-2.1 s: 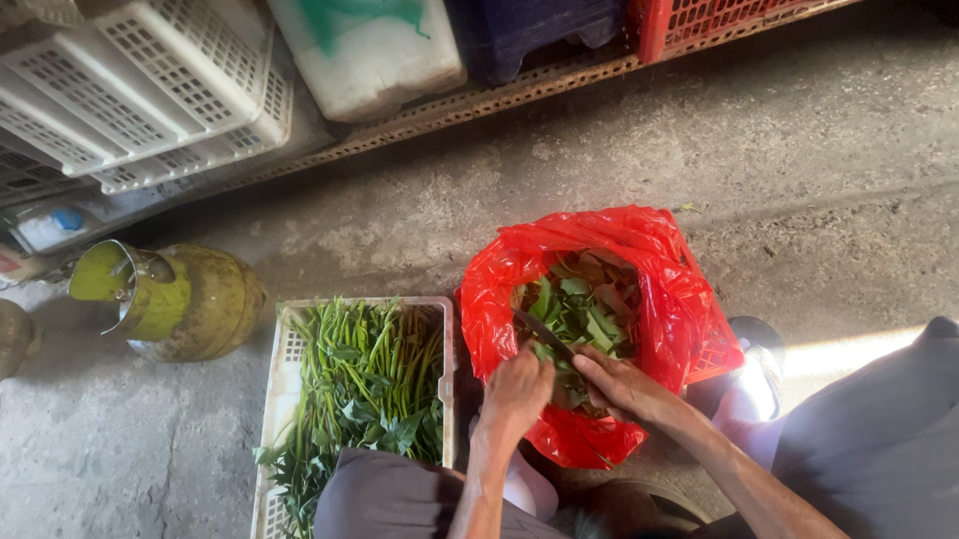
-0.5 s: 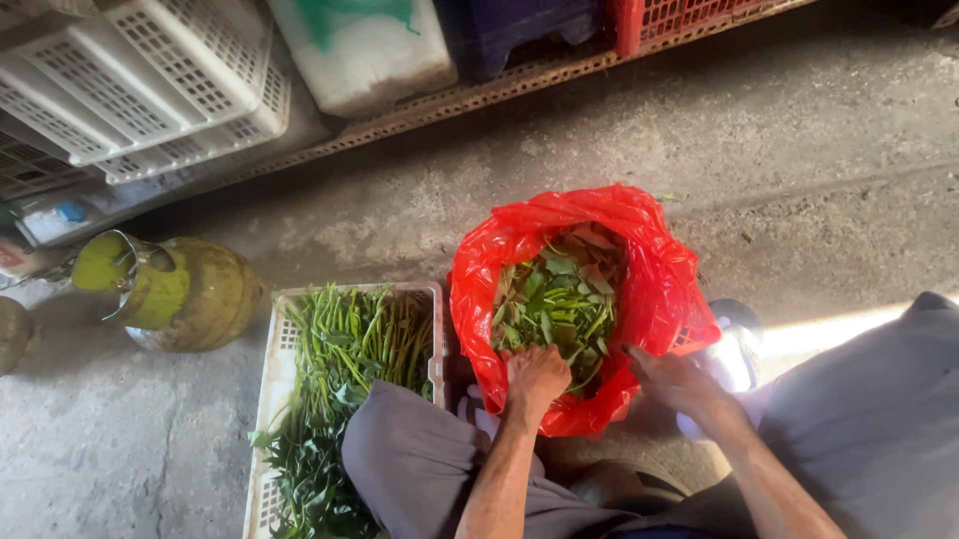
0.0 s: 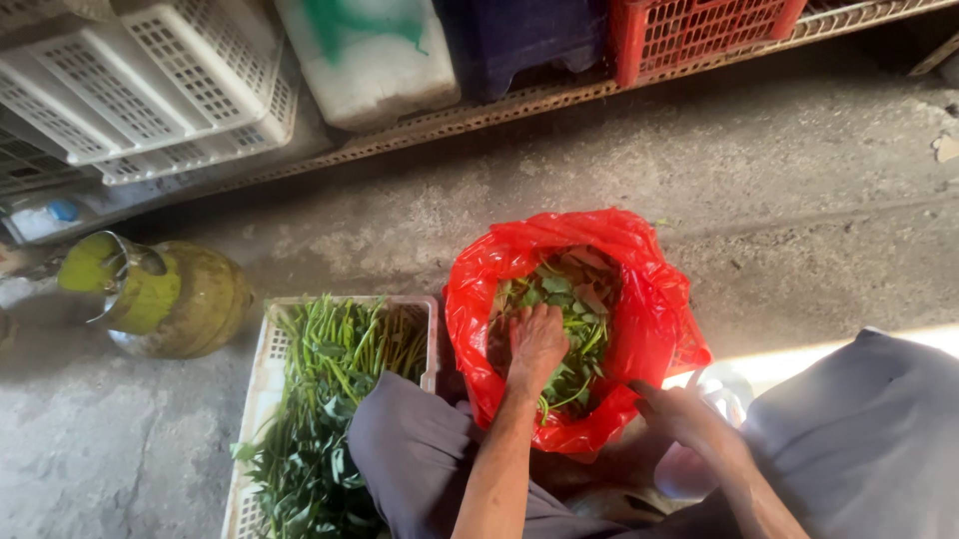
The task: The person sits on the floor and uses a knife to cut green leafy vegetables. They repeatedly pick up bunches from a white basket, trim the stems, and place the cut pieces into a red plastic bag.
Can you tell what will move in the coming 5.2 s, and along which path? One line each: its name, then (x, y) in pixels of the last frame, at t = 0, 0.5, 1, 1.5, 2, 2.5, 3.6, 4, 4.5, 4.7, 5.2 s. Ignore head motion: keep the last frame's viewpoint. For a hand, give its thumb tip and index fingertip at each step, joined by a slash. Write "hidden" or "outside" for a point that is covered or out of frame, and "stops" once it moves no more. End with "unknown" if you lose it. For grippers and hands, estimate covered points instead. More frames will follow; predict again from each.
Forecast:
long dark-bladed knife: (647, 394) (647, 356) (661, 316) (646, 324) (647, 324) (650, 318) (622, 335) (623, 329) (628, 334) (630, 335) (639, 339)
leafy green stem: hidden hidden (588, 300) (603, 302) (612, 303) (610, 282) (596, 295) (605, 299) (608, 301) stops
left hand: (557, 331)/(554, 321) (563, 311)/(557, 306) (579, 301)/(587, 304) (595, 308)/(598, 296) (610, 308)/(609, 302) (588, 280)/(608, 297) (581, 281)/(596, 284) (587, 288)/(604, 298) (579, 278)/(596, 292) (579, 273)/(590, 293) (585, 279)/(595, 292)
right hand: (643, 407)/(630, 380) (642, 345)/(632, 359) (666, 294)/(639, 332) (658, 319)/(628, 329) (658, 322)/(636, 307) (654, 322)/(644, 291) (627, 343)/(615, 296) (627, 338)/(622, 295) (633, 341)/(626, 301) (634, 340)/(624, 305) (636, 335)/(618, 306)

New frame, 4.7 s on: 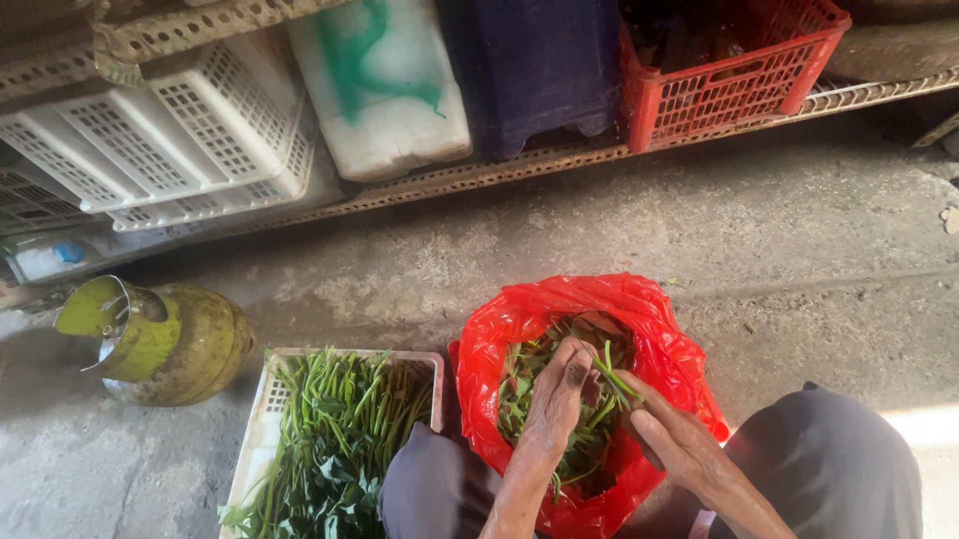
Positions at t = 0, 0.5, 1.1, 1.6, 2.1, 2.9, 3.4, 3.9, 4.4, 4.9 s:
long dark-bladed knife: (634, 407) (643, 415) (626, 401) (627, 401) (619, 440) (655, 411) (656, 410) (633, 389) (640, 384) (645, 379)
leafy green stem: hidden hidden hidden hidden hidden hidden hidden (574, 384) (577, 386) (599, 392)
left hand: (583, 347)/(594, 365) (590, 353)/(599, 364) (600, 362)/(607, 367) (604, 382)/(600, 378) (515, 386)/(509, 387) (548, 387)/(550, 378) (548, 389)/(547, 377) (580, 380)/(559, 384) (577, 379)/(568, 394) (587, 404)/(594, 409)
right hand: (638, 415)/(626, 375) (640, 412)/(621, 377) (633, 412)/(629, 367) (624, 404)/(620, 363) (608, 454)/(609, 398) (646, 423)/(650, 406) (641, 414)/(639, 403) (620, 390)/(604, 375) (618, 386)/(611, 388) (623, 388)/(612, 383)

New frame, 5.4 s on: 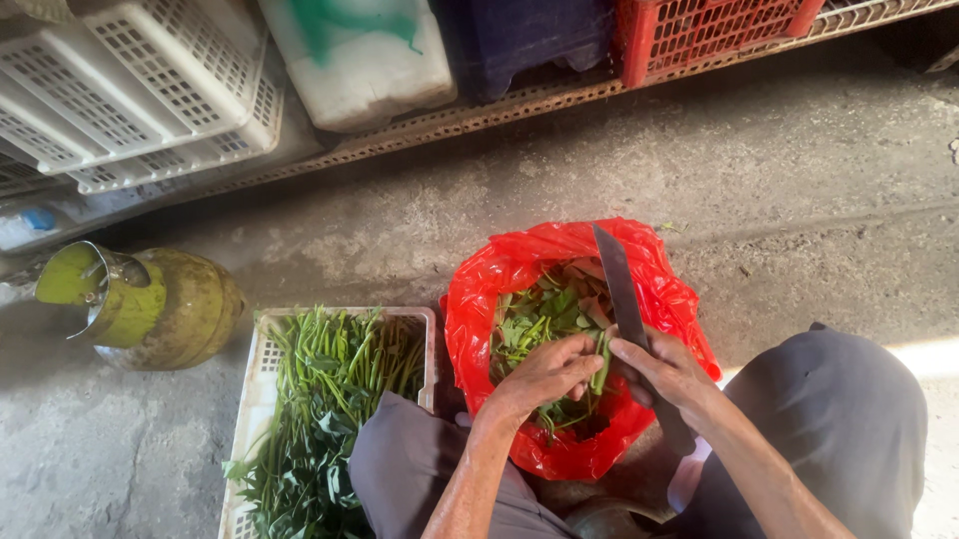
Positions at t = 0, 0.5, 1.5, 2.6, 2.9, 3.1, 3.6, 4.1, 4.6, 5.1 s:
long dark-bladed knife: (634, 335) (608, 373) (600, 364) (610, 360) (611, 360) (613, 359) (610, 351) (630, 360) (680, 356) (638, 363)
leafy green stem: (602, 359) (563, 320) (570, 320) (586, 328) (591, 333) (591, 332) (606, 388) hidden hidden hidden
left hand: (604, 361)/(603, 367) (552, 313)/(554, 318) (560, 319)/(574, 313) (576, 316)/(588, 329) (580, 322)/(588, 344) (582, 332)/(584, 337) (606, 376)/(604, 386) (524, 336)/(516, 337) (592, 359)/(591, 348) (561, 347)/(558, 358)
right hand: (614, 344)/(605, 347) (601, 387)/(600, 339) (604, 380)/(603, 339) (610, 364)/(605, 334) (612, 366)/(604, 336) (609, 362)/(599, 336) (611, 340)/(590, 323) (624, 346)/(624, 325) (665, 347)/(655, 352) (647, 351)/(623, 340)

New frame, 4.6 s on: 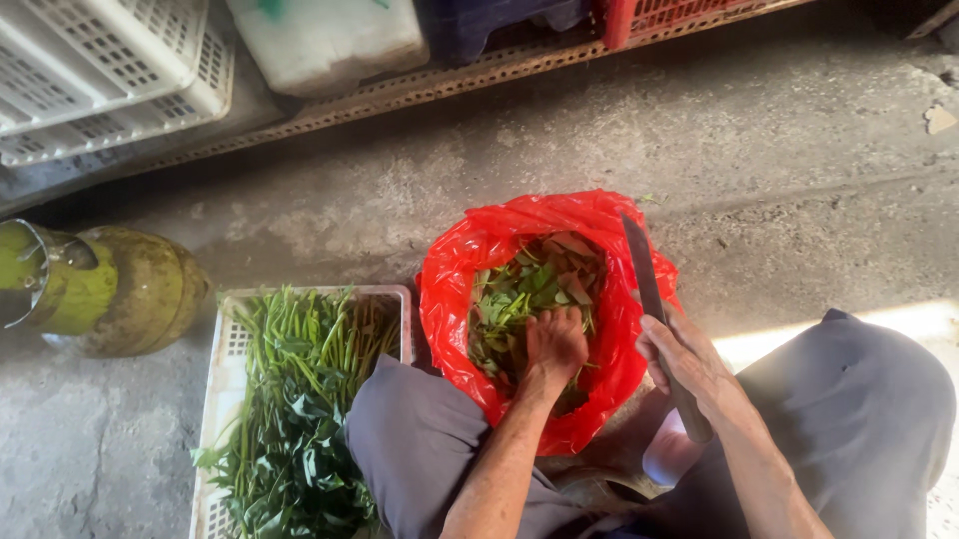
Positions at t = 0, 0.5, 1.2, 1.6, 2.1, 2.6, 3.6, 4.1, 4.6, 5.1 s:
long dark-bladed knife: (659, 326) (617, 334) (584, 354) (587, 354) (588, 347) (589, 349) (598, 350) (616, 326) (625, 322) (584, 342)
leafy green stem: hidden (542, 320) (547, 309) (545, 305) (557, 313) (563, 314) (576, 347) hidden hidden hidden
left hand: (572, 330)/(572, 320) (539, 321)/(537, 332) (535, 303)/(543, 306) (534, 302)/(544, 305) (546, 313)/(556, 318) (553, 306)/(552, 325) (583, 361)/(578, 360) (515, 311)/(507, 310) (538, 308)/(536, 307) (530, 314)/(533, 326)
right hand: (644, 318)/(634, 323) (627, 322)/(602, 311) (586, 361)/(575, 326) (588, 359)/(579, 326) (587, 351)/(577, 320) (592, 349)/(585, 321) (588, 333)/(579, 311) (613, 315)/(609, 290) (620, 313)/(614, 296) (587, 346)/(573, 315)

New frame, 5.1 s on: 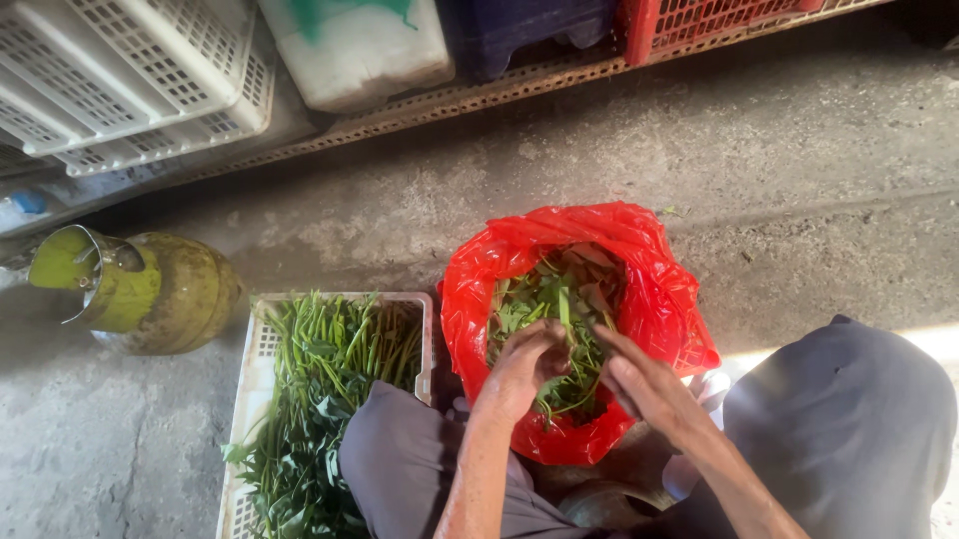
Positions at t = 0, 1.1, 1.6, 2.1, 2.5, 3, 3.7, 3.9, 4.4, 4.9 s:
long dark-bladed knife: (613, 356) (611, 350) (612, 351) (614, 351) (613, 346) (615, 336) (607, 340) (608, 336) (629, 344) (654, 331)
leafy green stem: (565, 311) (579, 307) (595, 318) (600, 323) (599, 319) (602, 312) (595, 344) (604, 351) hidden hidden
left hand: (560, 326)/(562, 338) (578, 299)/(580, 334) (587, 312)/(602, 331) (589, 307)/(597, 329) (592, 308)/(601, 319) (594, 306)/(602, 322) (589, 328)/(591, 328) (598, 338)/(593, 348) (524, 318)/(518, 325) (549, 368)/(541, 377)
right hand: (617, 360)/(602, 328) (614, 363)/(613, 327) (616, 361)/(618, 325) (616, 361)/(616, 326) (619, 353)/(615, 322) (617, 339)/(614, 313) (608, 333)/(594, 324) (612, 325)/(597, 326) (626, 354)/(625, 331) (656, 363)/(656, 328)

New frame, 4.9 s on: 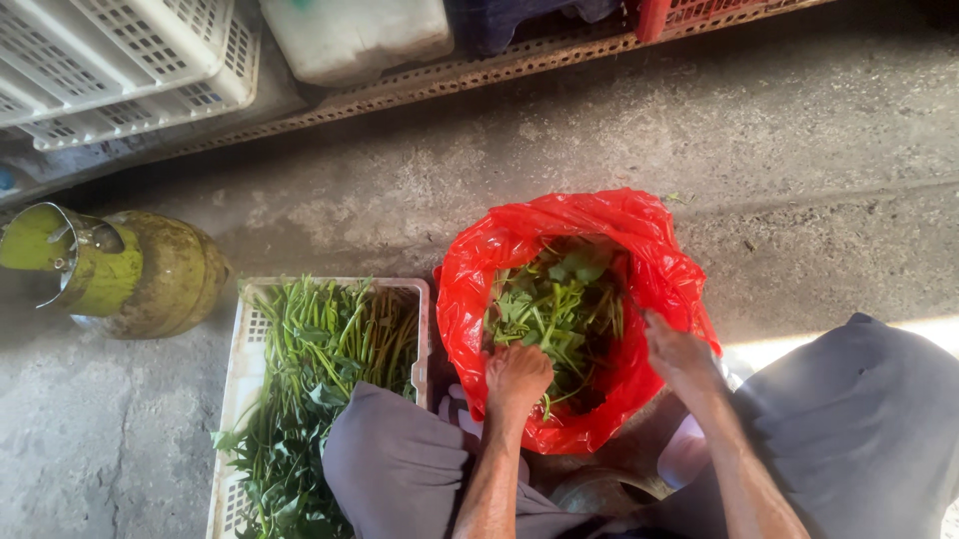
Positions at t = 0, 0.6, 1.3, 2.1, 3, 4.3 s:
long dark-bladed knife: (647, 317) (647, 317) (654, 316) (655, 318) (634, 322) (662, 302)
leafy green stem: hidden hidden hidden (553, 292) (566, 286) (611, 299)
left hand: (542, 356)/(533, 364) (574, 326)/(561, 282) (556, 305)/(547, 304) (541, 282)/(569, 278) (573, 303)/(589, 289) (589, 316)/(597, 296)
right hand: (649, 350)/(650, 315) (650, 342)/(652, 322) (652, 333)/(653, 317) (652, 315)/(648, 288) (618, 323)/(610, 325) (646, 303)/(637, 309)

